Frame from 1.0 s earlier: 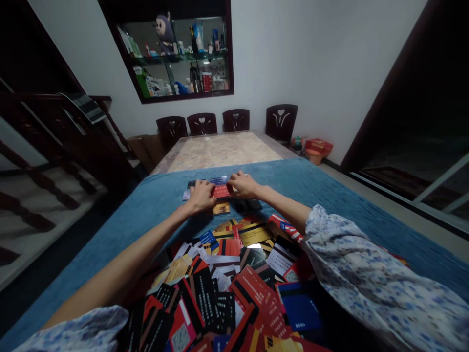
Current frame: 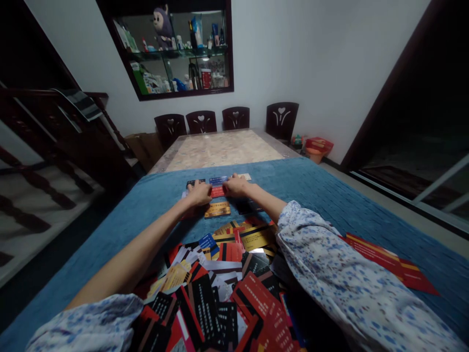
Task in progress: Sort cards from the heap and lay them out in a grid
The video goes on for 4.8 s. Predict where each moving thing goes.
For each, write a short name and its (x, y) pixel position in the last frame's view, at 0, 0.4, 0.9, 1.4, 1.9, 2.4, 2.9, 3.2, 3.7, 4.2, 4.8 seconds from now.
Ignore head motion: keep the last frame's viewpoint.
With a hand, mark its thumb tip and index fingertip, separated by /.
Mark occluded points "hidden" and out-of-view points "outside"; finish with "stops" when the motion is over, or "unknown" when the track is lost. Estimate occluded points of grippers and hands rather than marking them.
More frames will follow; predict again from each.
pale lavender card: hidden hidden hidden hidden hidden (314, 224) (310, 220) (302, 214) (301, 213) (300, 209) (297, 208)
left hand: (209, 199)/(211, 196) (208, 199)/(209, 196) (207, 200)/(210, 194) (230, 200)/(234, 192) (284, 217)/(284, 214) (305, 226)/(299, 229) (298, 221)/(298, 227) (290, 213)/(292, 213) (295, 222)/(294, 208) (287, 220)/(290, 205) (282, 209)/(287, 210)
right hand: (226, 196)/(225, 190) (225, 194)/(226, 192) (235, 192)/(231, 185) (272, 190)/(269, 193) (307, 208)/(305, 209) (327, 219)/(325, 222) (326, 221)/(315, 220) (317, 214)/(307, 211) (311, 210)/(304, 206) (311, 219)/(299, 205) (312, 208)/(309, 213)

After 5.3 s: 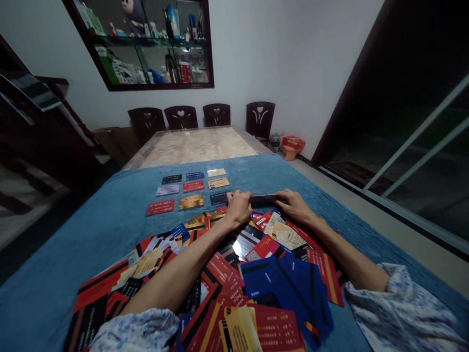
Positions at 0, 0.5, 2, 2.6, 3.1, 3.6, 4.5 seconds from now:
pale lavender card: (263, 198) (272, 190) (259, 195) (261, 192) (247, 193) (211, 195) (159, 191)
left hand: (248, 201)/(253, 205) (253, 201)/(258, 199) (247, 197)/(251, 194) (247, 194)/(253, 189) (235, 200)/(239, 189) (205, 205)/(210, 192) (160, 200)/(166, 189)
right hand: (275, 200)/(270, 202) (279, 187)/(273, 186) (271, 198)/(265, 188) (269, 196)/(267, 185) (255, 197)/(252, 184) (226, 200)/(221, 187) (182, 197)/(182, 190)

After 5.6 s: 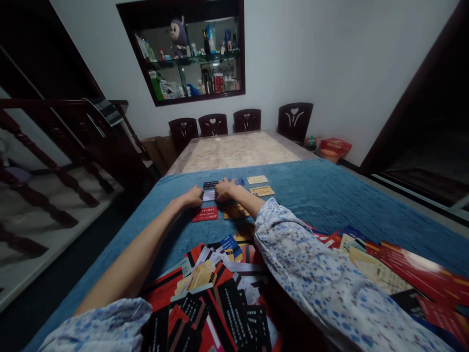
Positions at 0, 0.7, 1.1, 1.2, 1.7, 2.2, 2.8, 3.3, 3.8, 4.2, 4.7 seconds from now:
gold card with black stripe: (275, 236) (275, 236) (275, 236) (275, 236) (275, 236) (279, 237) (279, 234) (275, 225) (278, 225) (280, 213) (275, 222)
left hand: (198, 203)/(204, 199) (194, 203)/(200, 195) (209, 203)/(214, 196) (218, 206)/(223, 200) (261, 230)/(264, 228) (278, 247)/(274, 246) (272, 245)/(275, 246) (262, 232)/(271, 232) (266, 231)/(276, 231) (265, 230)/(277, 226) (269, 229)/(277, 223)
right hand: (219, 200)/(217, 194) (230, 192)/(228, 187) (259, 197)/(257, 198) (268, 202)/(266, 204) (291, 229)/(282, 222) (295, 246)/(284, 233) (298, 239)/(290, 237) (294, 229)/(291, 233) (296, 229)/(294, 231) (297, 213)/(292, 214) (281, 226)/(278, 224)

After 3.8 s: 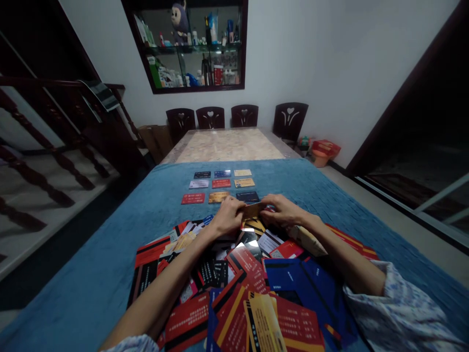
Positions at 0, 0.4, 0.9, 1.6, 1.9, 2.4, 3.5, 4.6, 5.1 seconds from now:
gold card with black stripe: (252, 210) (254, 200) (250, 207) (246, 208) (246, 207) (243, 203) (223, 194) (218, 196) (218, 196)
left hand: (240, 213)/(248, 213) (238, 212)/(249, 209) (242, 211)/(248, 206) (234, 211)/(244, 204) (234, 210)/(243, 202) (231, 206)/(241, 197) (212, 202)/(216, 193) (209, 206)/(213, 199) (207, 205)/(211, 198)
right hand: (263, 212)/(262, 213) (262, 199)/(260, 199) (252, 209)/(250, 207) (259, 210)/(250, 203) (258, 211)/(249, 201) (256, 211)/(248, 197) (232, 202)/(231, 193) (229, 204)/(229, 199) (230, 201)/(228, 193)

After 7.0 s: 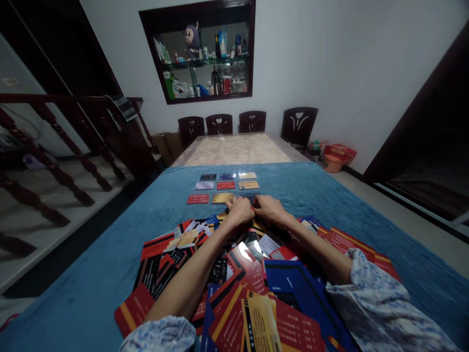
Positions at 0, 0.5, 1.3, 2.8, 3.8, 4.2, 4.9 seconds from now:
red card with white text: (254, 209) (253, 209) (251, 210) (249, 216) (247, 218) (246, 219) (246, 214)
right hand: (255, 209)/(254, 206) (256, 211)/(256, 212) (252, 210)/(255, 212) (263, 218)/(259, 216) (257, 226)/(255, 219) (255, 226)/(253, 216) (255, 222)/(253, 213)

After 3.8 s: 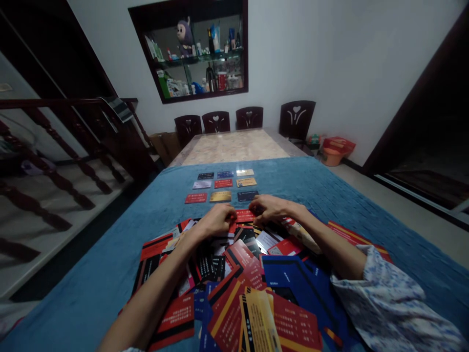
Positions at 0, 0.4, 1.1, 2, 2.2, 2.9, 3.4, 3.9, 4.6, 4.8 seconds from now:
red card with white text: (244, 215) (244, 216) (243, 211) (231, 195) (227, 187) (224, 181) stops
left hand: (229, 221)/(236, 224) (236, 225)/(236, 217) (235, 221)/(235, 215) (221, 203)/(223, 196) (221, 196)/(220, 189) (214, 188)/(217, 185) stops
right hand: (255, 223)/(253, 216) (253, 223)/(250, 214) (252, 219)/(250, 211) (241, 201)/(240, 194) (238, 194)/(237, 187) (232, 186)/(232, 181) (232, 188)/(231, 185) (231, 187)/(230, 185) (231, 185)/(228, 182) (236, 185)/(231, 179)

